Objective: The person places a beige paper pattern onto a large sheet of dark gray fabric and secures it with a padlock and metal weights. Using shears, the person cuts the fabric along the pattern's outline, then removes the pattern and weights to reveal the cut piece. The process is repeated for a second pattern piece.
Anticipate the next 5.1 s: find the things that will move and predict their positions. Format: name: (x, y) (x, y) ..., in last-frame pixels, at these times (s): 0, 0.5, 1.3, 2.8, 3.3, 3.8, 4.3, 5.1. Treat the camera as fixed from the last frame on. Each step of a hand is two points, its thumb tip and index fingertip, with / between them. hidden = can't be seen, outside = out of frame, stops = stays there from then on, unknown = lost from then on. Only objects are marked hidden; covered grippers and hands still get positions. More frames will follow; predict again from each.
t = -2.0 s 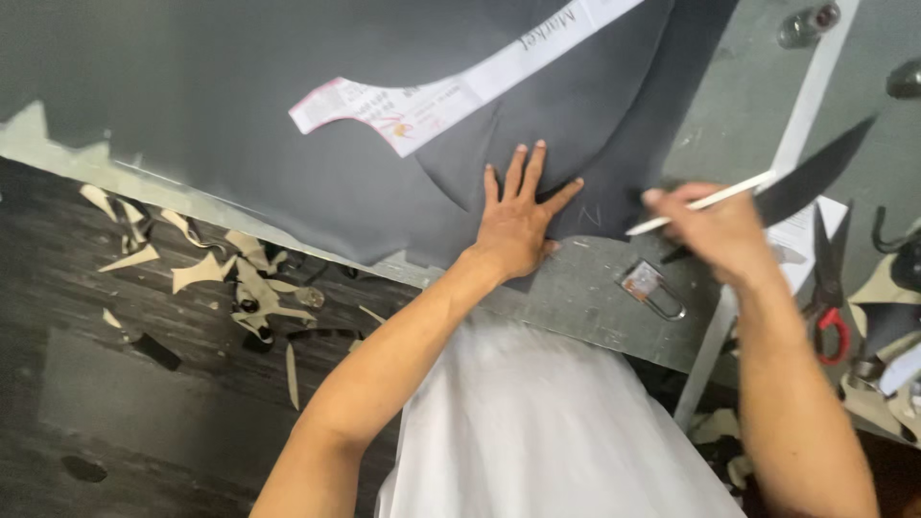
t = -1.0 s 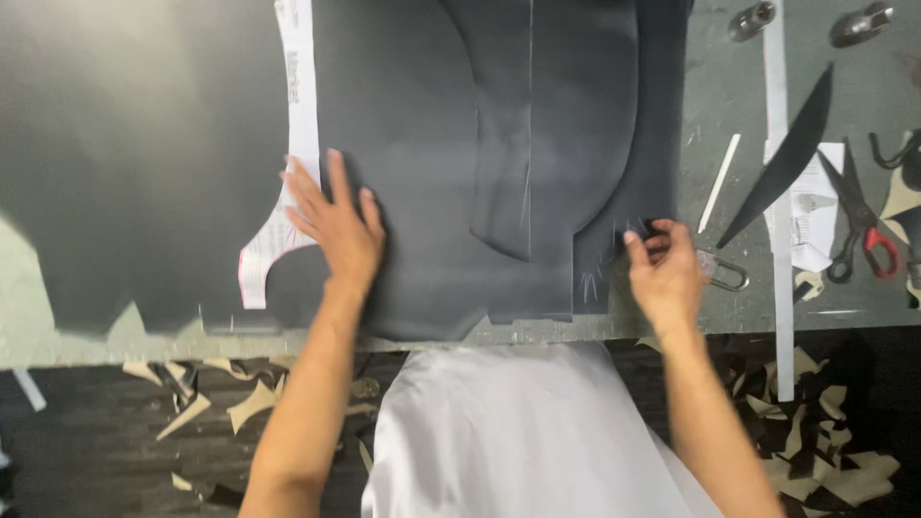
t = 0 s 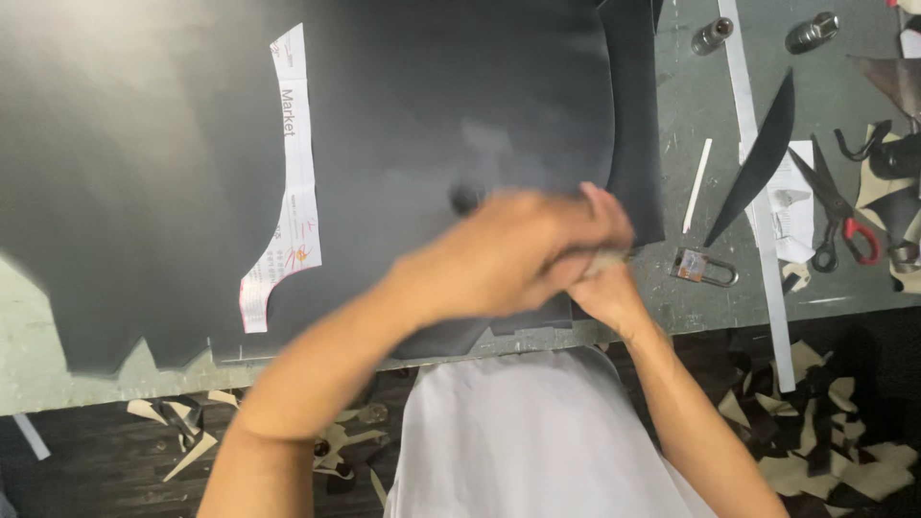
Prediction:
white printed paper pattern: (298, 180) (298, 180) (298, 180) (298, 180) (298, 180) (298, 180) (298, 180) (315, 171)
broad beige-backed leather piece: (597, 263) (533, 142) (542, 150) (568, 115) (564, 139) (561, 127) stops
slender pointed beige-backed leather piece: (636, 137) (636, 137) (650, 139) (488, 135) (477, 161) (483, 166) (478, 161) (470, 148)
right hand: (547, 272)/(564, 227) (550, 233)/(544, 218) (639, 238)/(680, 201) (534, 235)/(549, 188) (514, 253)/(526, 201) (518, 256)/(530, 205) (521, 257)/(532, 206) (809, 262)/(824, 221)

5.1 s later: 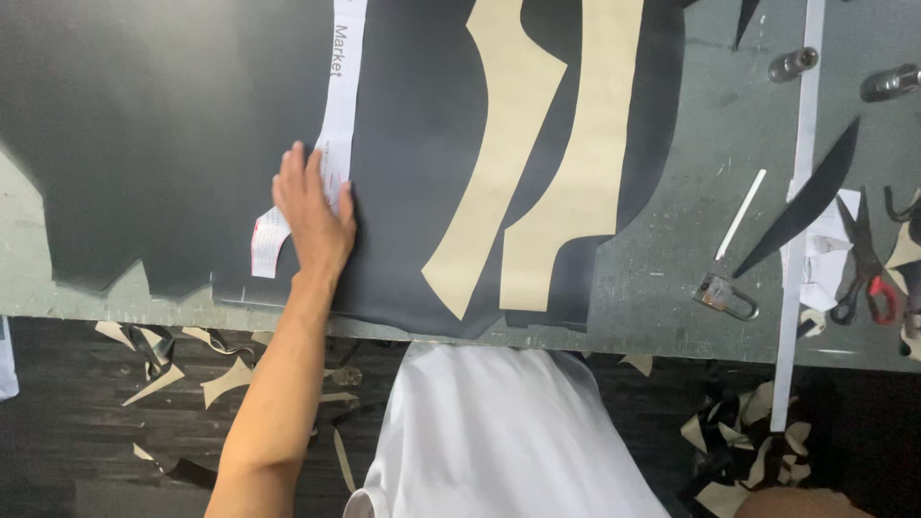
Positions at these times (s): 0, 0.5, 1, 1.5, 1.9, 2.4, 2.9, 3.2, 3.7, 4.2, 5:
white printed paper pattern: (335, 137) (329, 163) (323, 129) (790, 205) outside hidden hidden hidden hidden hidden hidden
left hand: (345, 187)/(316, 152) (342, 213)/(314, 183) (370, 188)/(351, 161) (665, 317)/(697, 264) (662, 254)/(658, 217) (552, 249)/(537, 231) (567, 307)/(562, 292) (570, 391)/(571, 383) (510, 452)/(513, 435) (514, 427)/(514, 406) (497, 340)/(502, 330)

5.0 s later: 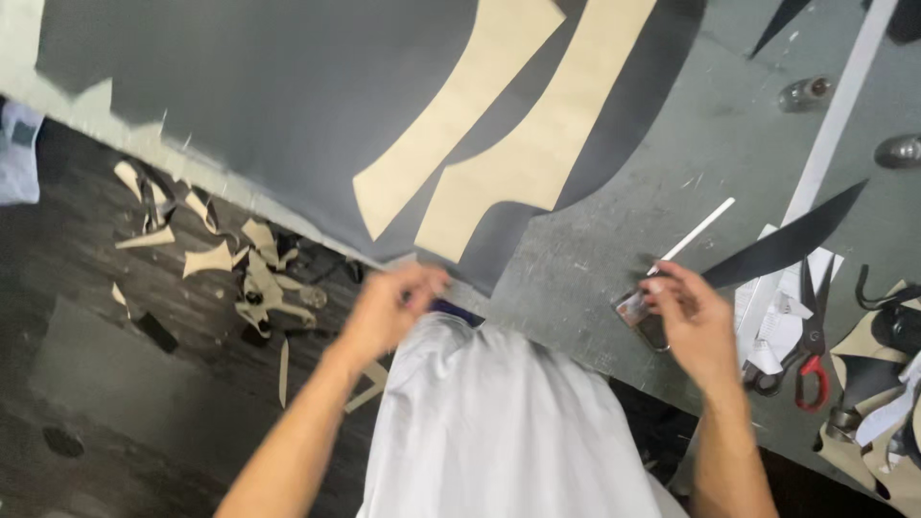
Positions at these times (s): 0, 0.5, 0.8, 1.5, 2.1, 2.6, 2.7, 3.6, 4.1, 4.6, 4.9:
metal padlock: (636, 314) (636, 314) (636, 314) (636, 314) (636, 314) (636, 314) (638, 315) (652, 322) (537, 235) (471, 221) (471, 221)
left hand: (433, 288)/(442, 281) (456, 242)/(471, 182) (464, 253)/(477, 193) (462, 235)/(469, 179) (463, 237)/(470, 180) (465, 233)/(473, 180) (464, 232)/(473, 177) (563, 169)/(590, 125) (568, 177)/(595, 127) (565, 160)/(594, 125) (569, 150)/(587, 122)
right hand: (655, 283)/(654, 260) (574, 196)/(597, 207) (581, 195)/(614, 209) (588, 193)/(612, 205) (588, 187)/(609, 201) (595, 184)/(611, 200) (614, 208)/(622, 211) (630, 318)/(673, 324) (518, 272)/(545, 249) (482, 269)/(502, 235) (715, 245)/(736, 224)

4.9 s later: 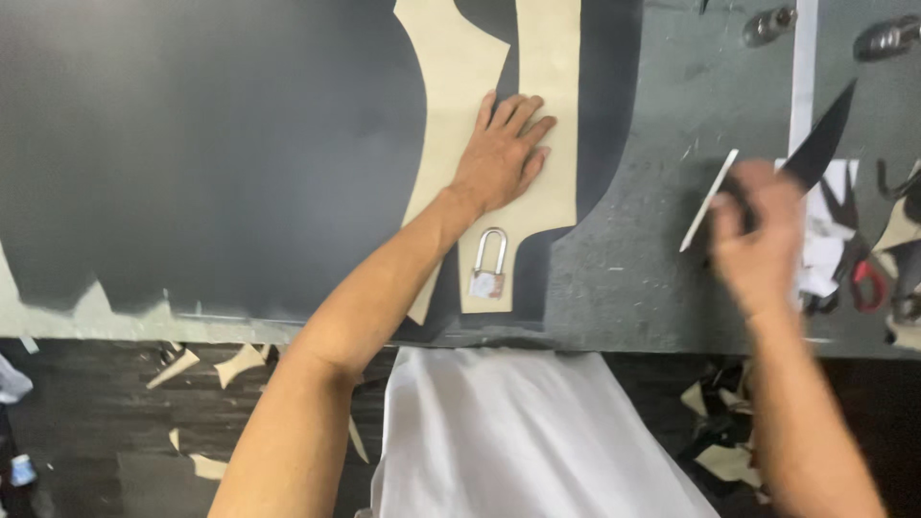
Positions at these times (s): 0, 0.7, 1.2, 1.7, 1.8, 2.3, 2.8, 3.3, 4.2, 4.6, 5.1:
large metal socket weight: (886, 40) (810, 38) outside (552, 95) stops
small metal socket weight: (770, 26) (770, 26) outside outside hidden hidden hidden hidden hidden hidden hidden
red and black handled shears: (855, 252) (855, 252) (855, 252) (855, 252) (855, 252) (841, 232) (850, 263) (868, 287) (609, 317) (593, 316) (588, 315)
left hand: (544, 153)/(550, 119) (549, 113)/(545, 54) (554, 117)/(549, 56) (453, 163)/(452, 137) (463, 194)/(461, 170) (469, 246)/(473, 225) (455, 240)/(460, 219) (424, 301)/(428, 287) (529, 310)/(538, 307) (529, 315)/(537, 311) (531, 318)/(539, 314)
right hand: (721, 196)/(735, 171) (777, 63)/(765, 2) outside (526, 105)/(541, 25) (543, 101)/(565, 33) (828, 247)/(836, 237) (844, 308)/(858, 286) (846, 270)/(850, 257) (696, 338)/(642, 321) (658, 342)/(632, 317) (653, 344)/(632, 319)

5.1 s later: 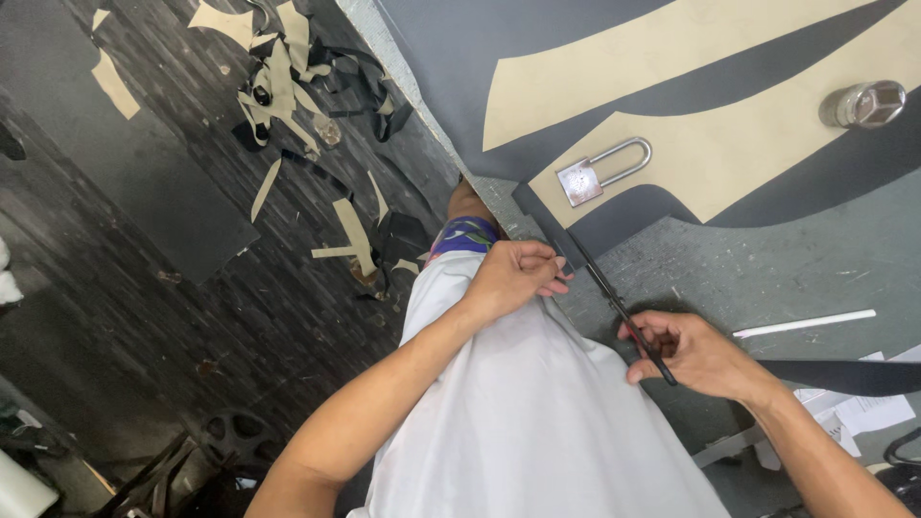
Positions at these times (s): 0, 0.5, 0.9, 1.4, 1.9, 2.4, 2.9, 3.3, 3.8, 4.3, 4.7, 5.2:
red and black handled shears: (619, 308) (614, 303) (612, 300) (598, 286) (583, 269) (578, 260) (616, 329) (520, 326) (485, 287) (498, 287) (503, 282) (508, 279)
narrow dark fabric offcut strip: (544, 223) (545, 223) (547, 223) (547, 224) (549, 227) (551, 230) (551, 235) (551, 240) stops
left hand: (561, 260)/(566, 265) (562, 259)/(565, 265) (561, 261)/(566, 266) (563, 262)/(567, 269) (566, 265)/(569, 271) (564, 270)/(569, 277) (565, 263)/(568, 246) (554, 216)/(629, 207) (555, 192)/(620, 202) (561, 179)/(618, 200) stops
right hand: (623, 378)/(622, 345) (618, 369)/(622, 343) (611, 365)/(621, 346) (600, 344)/(614, 327) (591, 330)/(606, 317) (584, 328)/(600, 315) (588, 386)/(599, 376) (475, 368)/(483, 361) (425, 304)/(442, 294) (435, 299)/(453, 293) (435, 290)/(454, 289) (440, 285)/(454, 288)

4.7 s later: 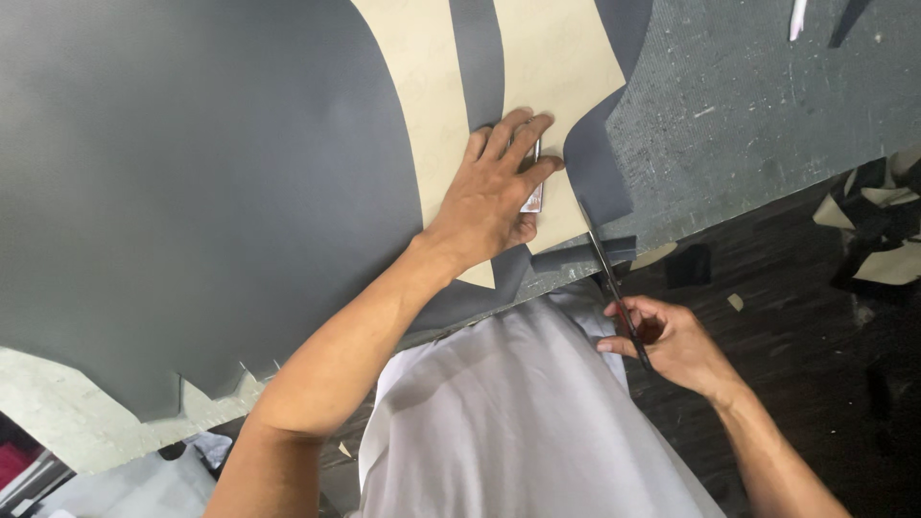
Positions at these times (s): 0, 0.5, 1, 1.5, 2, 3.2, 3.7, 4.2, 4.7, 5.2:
red and black handled shears: (612, 283) (609, 279) (600, 279) (593, 277) (581, 288) (541, 251) (527, 237) (516, 220) (514, 207) (517, 195)
left hand: (517, 220)/(554, 165) (519, 224)/(555, 168) (511, 225)/(548, 166) (518, 234)/(540, 170) (543, 145)/(564, 131) (553, 137)/(580, 125) (551, 141)/(581, 119) (549, 136)/(584, 117) (550, 135)/(590, 116) (550, 132)/(602, 112)
right hand: (601, 347)/(606, 322) (597, 342)/(605, 323) (583, 339)/(591, 318) (577, 335)/(585, 319) (554, 326)/(565, 314) (492, 297)/(504, 298) (475, 272)/(481, 277) (460, 245)/(466, 260) (460, 223)/(462, 238) (462, 207)/(466, 224)

